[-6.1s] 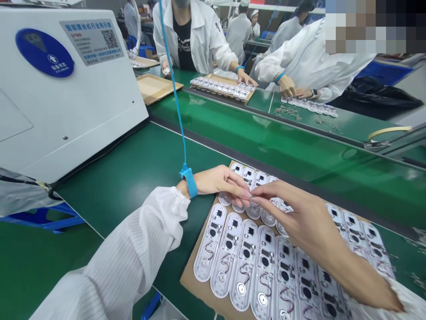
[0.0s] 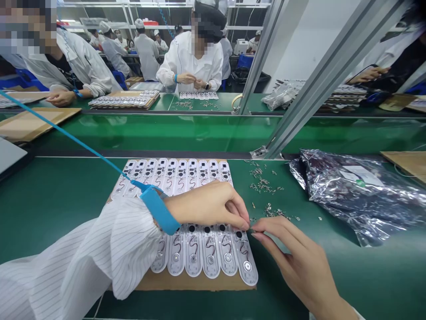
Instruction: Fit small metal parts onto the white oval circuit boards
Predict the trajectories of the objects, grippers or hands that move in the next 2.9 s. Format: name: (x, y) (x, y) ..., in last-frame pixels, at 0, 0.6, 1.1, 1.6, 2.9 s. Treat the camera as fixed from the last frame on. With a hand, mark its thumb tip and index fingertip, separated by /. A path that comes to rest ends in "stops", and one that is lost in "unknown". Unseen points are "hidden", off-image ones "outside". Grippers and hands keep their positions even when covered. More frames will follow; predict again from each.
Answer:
small metal part: (251, 229) (248, 232) (248, 239) (244, 240) hidden
left hand: (249, 231)/(250, 230) (238, 225)/(245, 233) (229, 223)/(237, 232) (226, 235)/(231, 244) (227, 246)/(236, 239)
right hand: (260, 233)/(254, 233) (257, 235)/(253, 237) (256, 240)/(252, 243) (248, 246)/(247, 248) (250, 243)/(247, 252)

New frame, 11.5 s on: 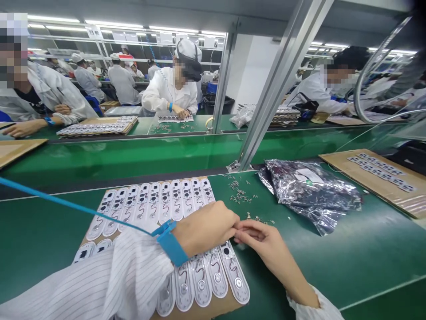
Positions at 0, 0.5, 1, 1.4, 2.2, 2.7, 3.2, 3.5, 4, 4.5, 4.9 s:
small metal part: (236, 229) (204, 246) (186, 199) (187, 198) hidden hidden hidden hidden hidden hidden hidden
small metal part: hidden hidden hidden hidden hidden hidden hidden hidden (246, 220) (165, 259) (165, 266)
left hand: (232, 230)/(234, 237) (204, 249)/(206, 255) (163, 256)/(175, 230) (163, 260)/(174, 232) (165, 259)/(177, 231) (161, 257)/(177, 231) (156, 254)/(173, 229) (156, 250)/(172, 229) (156, 250)/(171, 230) (165, 261)/(167, 270) (162, 270)/(169, 273)
right hand: (234, 229)/(233, 228) (206, 244)/(206, 252) (186, 198)/(187, 204) (188, 196)/(189, 204) (216, 198)/(222, 197) (241, 227)/(247, 234) (246, 223)/(248, 228) (243, 228)/(249, 228) (247, 220)/(252, 223) (160, 267)/(169, 238) (158, 274)/(171, 243)

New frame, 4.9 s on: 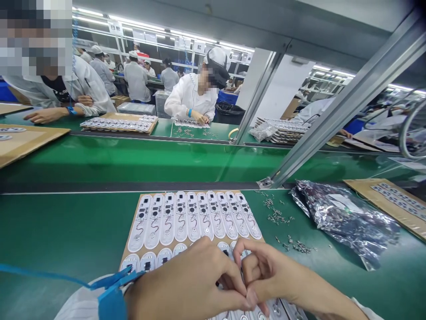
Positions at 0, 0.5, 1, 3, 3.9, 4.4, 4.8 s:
small metal part: (247, 298) (246, 285) (246, 285) hidden hidden hidden hidden
small metal part: hidden hidden hidden hidden (319, 247) (320, 239) (233, 283)
left hand: (253, 305)/(256, 308) (244, 284)/(251, 298) (240, 283)/(247, 298) (200, 267)/(209, 252) (196, 262)/(215, 247) unknown
right hand: (244, 308)/(235, 267) (241, 289)/(244, 268) (242, 303)/(240, 271) (216, 208)/(217, 218) (325, 249)/(324, 249) (317, 234)/(314, 238) (229, 282)/(235, 285)

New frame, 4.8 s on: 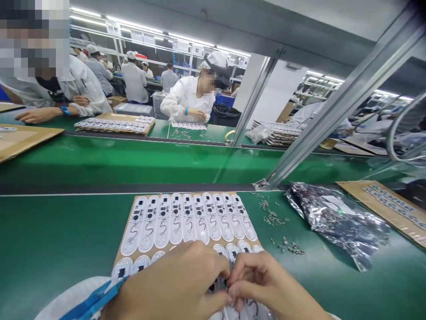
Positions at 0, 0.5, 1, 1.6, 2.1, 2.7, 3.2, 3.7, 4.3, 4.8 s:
small metal part: (227, 287) (220, 276) (209, 240) (197, 234) (201, 217) hidden hidden hidden hidden hidden
left hand: (225, 287)/(223, 292) (209, 269)/(214, 277) (213, 251)/(209, 248) (199, 237)/(196, 233) (180, 259)/(184, 272) (188, 272)/(186, 280) (185, 276)/(187, 280) (180, 269)/(201, 253) (184, 261)/(193, 263) (187, 261)/(196, 256)
right hand: (223, 286)/(230, 289) (215, 281)/(212, 286) (207, 240)/(209, 245) (200, 233)/(200, 237) (204, 214)/(204, 222) (211, 215)/(205, 223) (207, 216)/(205, 225) (289, 220)/(294, 222) (294, 237)/(295, 239) (283, 231)/(288, 241)

